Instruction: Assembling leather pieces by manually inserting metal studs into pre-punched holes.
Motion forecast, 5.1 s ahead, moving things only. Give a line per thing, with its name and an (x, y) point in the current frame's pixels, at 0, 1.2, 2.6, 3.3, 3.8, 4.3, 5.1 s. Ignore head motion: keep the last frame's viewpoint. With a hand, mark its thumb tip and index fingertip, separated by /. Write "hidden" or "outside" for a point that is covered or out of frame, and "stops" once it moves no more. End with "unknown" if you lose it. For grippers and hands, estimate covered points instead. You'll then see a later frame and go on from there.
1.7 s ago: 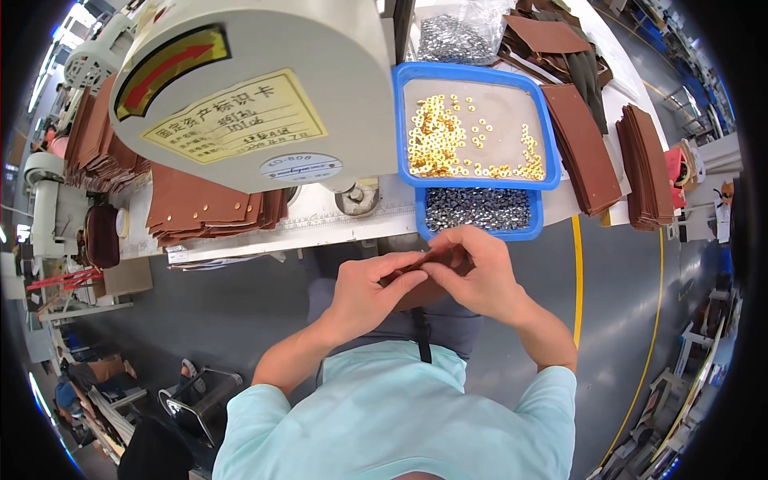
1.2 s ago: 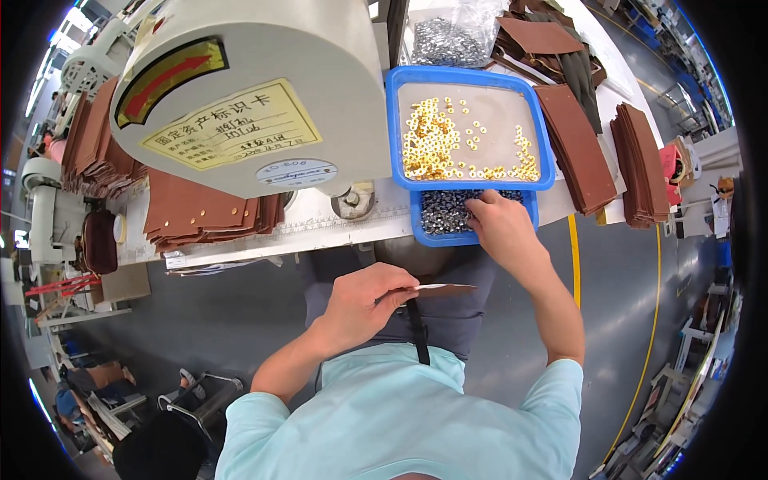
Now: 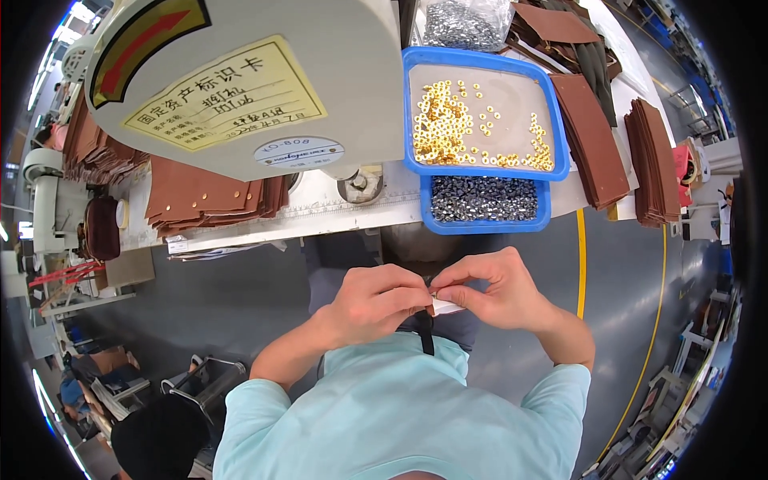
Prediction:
brown leather panel: (442, 305) (429, 284) (421, 264) (427, 276) (417, 282) (418, 285) (425, 275)
left hand: (423, 305)/(427, 300) (411, 286)/(420, 248) (406, 282)/(413, 265) (403, 289)/(410, 286) (409, 288)/(415, 283) (407, 287)/(413, 280) (413, 283)/(417, 270)
right hand: (446, 295)/(437, 286) (460, 211)/(461, 196) (459, 218)/(453, 202) (465, 212)/(466, 202) (433, 275)/(418, 266) (434, 291)/(417, 270) (427, 276)/(422, 252)

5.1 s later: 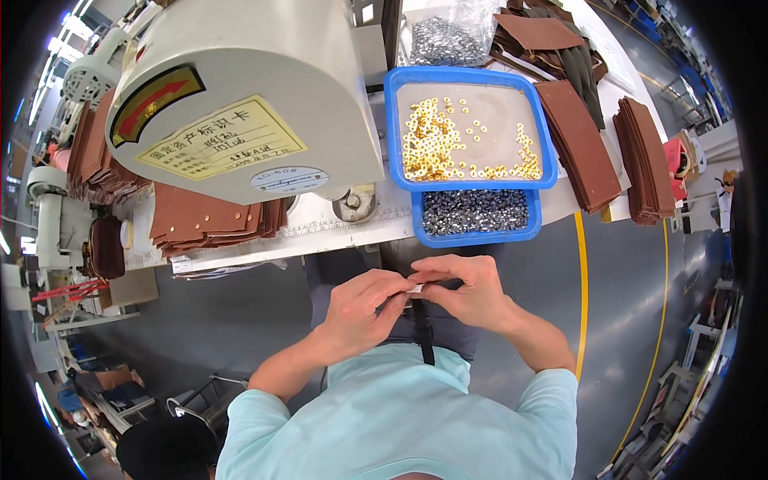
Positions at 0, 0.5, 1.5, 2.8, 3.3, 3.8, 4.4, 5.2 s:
brown leather panel: (418, 288) (409, 290) (199, 261) (205, 213) stops
brown leather panel: (580, 142) (580, 142) (580, 142) (571, 139) (534, 245) (417, 286) (420, 284) (432, 290)
left hand: (408, 296)/(411, 283) (411, 300)/(410, 270) (188, 235)/(174, 210) (393, 301)/(395, 293) (447, 277)/(444, 220) (405, 263)/(413, 260) (399, 254)/(405, 239) (430, 278)/(429, 263)
right hand: (421, 289)/(415, 266) (410, 306)/(414, 265) (348, 316)/(331, 279) (569, 168)/(590, 135) (530, 245)/(537, 218) (485, 152)/(484, 141) (463, 182)/(460, 176) (465, 238)/(464, 225)

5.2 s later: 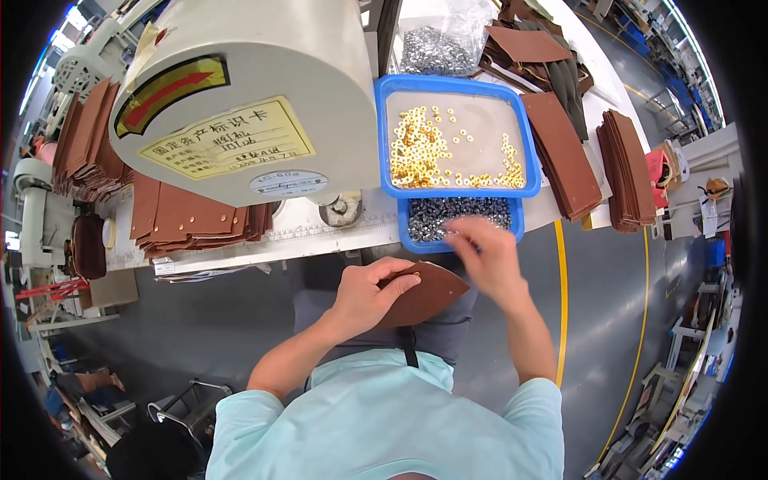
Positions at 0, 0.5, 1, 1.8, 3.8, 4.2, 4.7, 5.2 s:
brown leather panel: (418, 294) (432, 300) (436, 304) (396, 283) (409, 288) (397, 286) (400, 295) (407, 288)
small gold stud: hidden hidden hidden hidden hidden (464, 133) (408, 269) hidden
left hand: (416, 282)/(415, 267) (415, 306)/(417, 299) (421, 309)/(421, 300) (414, 323)/(415, 319) (395, 298)/(403, 262) (379, 285)/(391, 263) (394, 285)/(403, 263) (402, 292)/(404, 275)
right hand: (450, 243)/(449, 231) (461, 219)/(459, 214) (463, 219)/(462, 215) (436, 323)/(430, 314) (451, 195)/(454, 183) (471, 137)/(474, 134) (417, 275)/(416, 268) (422, 272)/(421, 259)

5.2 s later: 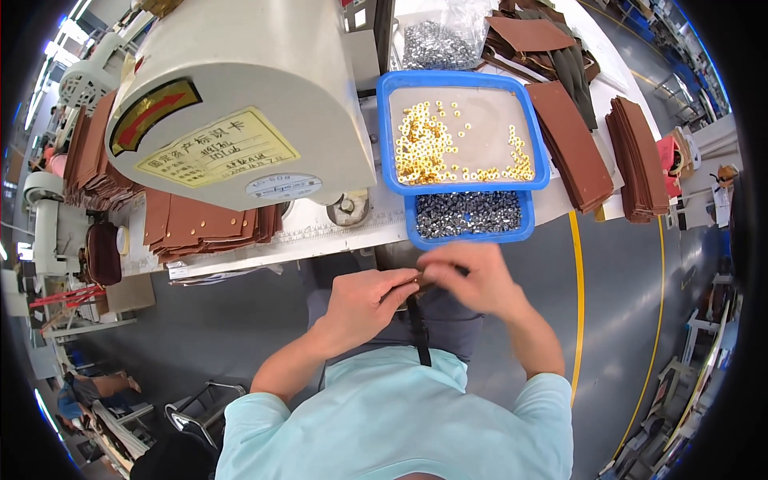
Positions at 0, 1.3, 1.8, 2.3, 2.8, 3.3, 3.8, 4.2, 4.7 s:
brown leather panel: (414, 286) (426, 310) (421, 311) (411, 305) (419, 255) (442, 275) (442, 273) (436, 290) (434, 282)
small gold stud: hidden hidden hidden hidden (329, 275) (353, 300) (374, 322) (390, 337) hidden
small gold stud: hidden hidden hidden hidden (361, 322) (421, 342) (425, 332) (427, 346) hidden
small gold stud: hidden hidden hidden hidden hidden (470, 129) (467, 221) (449, 247) (440, 254)
left hand: (412, 290)/(413, 272) (417, 316)/(422, 311) (416, 313)/(422, 303) (426, 319)/(424, 289) (351, 284)/(327, 257) (408, 303)/(404, 285) (414, 298)/(417, 288) (436, 276)/(442, 254) (433, 272)/(436, 239)
right hand: (432, 269)/(430, 256) (441, 306)/(427, 302) (432, 318)/(430, 301) (421, 304)/(422, 297) (466, 137)/(461, 127) (477, 145)/(475, 139) (475, 225)/(475, 217) (457, 247)/(458, 241) (444, 259)/(448, 251)

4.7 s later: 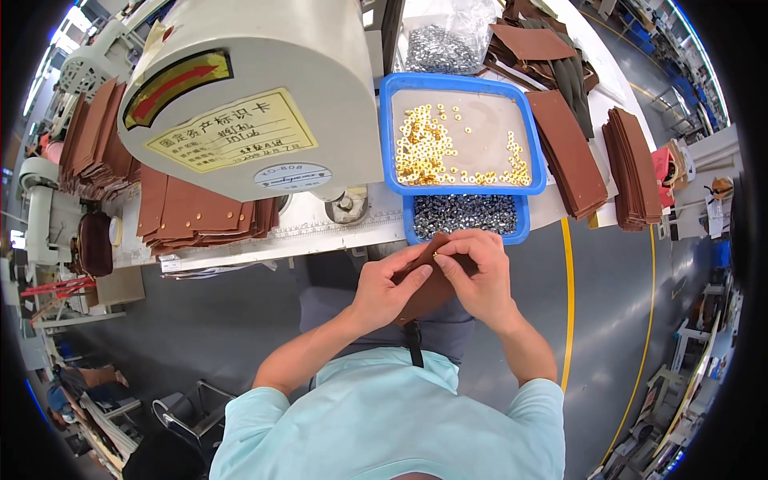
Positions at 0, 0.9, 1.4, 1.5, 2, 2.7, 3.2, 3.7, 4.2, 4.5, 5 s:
brown leather panel: (430, 282) (432, 287) (434, 288) (433, 291) (422, 288) (426, 310) (426, 310) (429, 303) (417, 292) stops
left hand: (428, 272)/(432, 240) (417, 281)/(416, 269) (417, 290)/(411, 284) (418, 291)/(412, 283) (425, 303)/(430, 295) (418, 313)/(422, 305) (420, 311)/(423, 303) (418, 309)/(422, 295) (431, 313)/(430, 266) (431, 308)/(425, 281) (415, 295)/(416, 268)
right hand: (440, 260)/(444, 252) (456, 216)/(457, 210) (462, 216)/(464, 213) (464, 222)/(468, 217) (446, 291)/(445, 288) (437, 304)/(435, 292) (438, 303)/(434, 286) (426, 313)/(430, 293) (430, 293)/(439, 293) (430, 292)/(441, 292) (417, 284)/(430, 275)

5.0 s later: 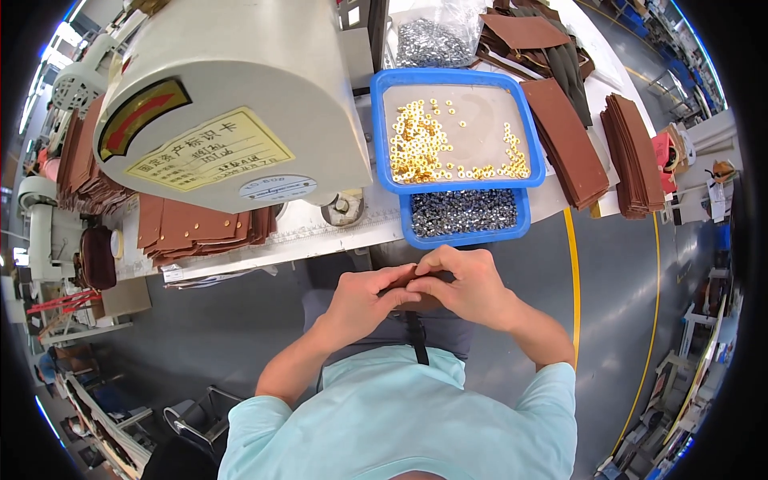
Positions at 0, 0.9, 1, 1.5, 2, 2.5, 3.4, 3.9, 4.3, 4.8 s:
brown leather panel: (420, 292) (400, 280) (388, 278) (403, 278) (404, 278) (410, 282) (418, 285) (421, 278) (414, 280) (421, 276)
small gold stud: hidden (458, 114) (456, 132) (432, 257) (432, 263) hidden hidden hidden hidden (411, 274)
left hand: (415, 294)/(415, 268) (379, 267)/(380, 259) (363, 263)/(367, 254) (371, 276)/(376, 266) (376, 293)/(381, 279) (389, 296)/(390, 283) (411, 292)/(416, 274) (397, 292)/(407, 285) (411, 288)/(408, 277) (412, 282)/(410, 265)
right hand: (417, 284)/(429, 274) (467, 129)/(466, 126) (463, 167)/(458, 163) (434, 268)/(435, 258) (434, 273)/(442, 256) (441, 270)/(445, 237) (429, 286)/(427, 274) (448, 218)/(450, 206) (448, 213)/(447, 206) (456, 214)/(455, 205)

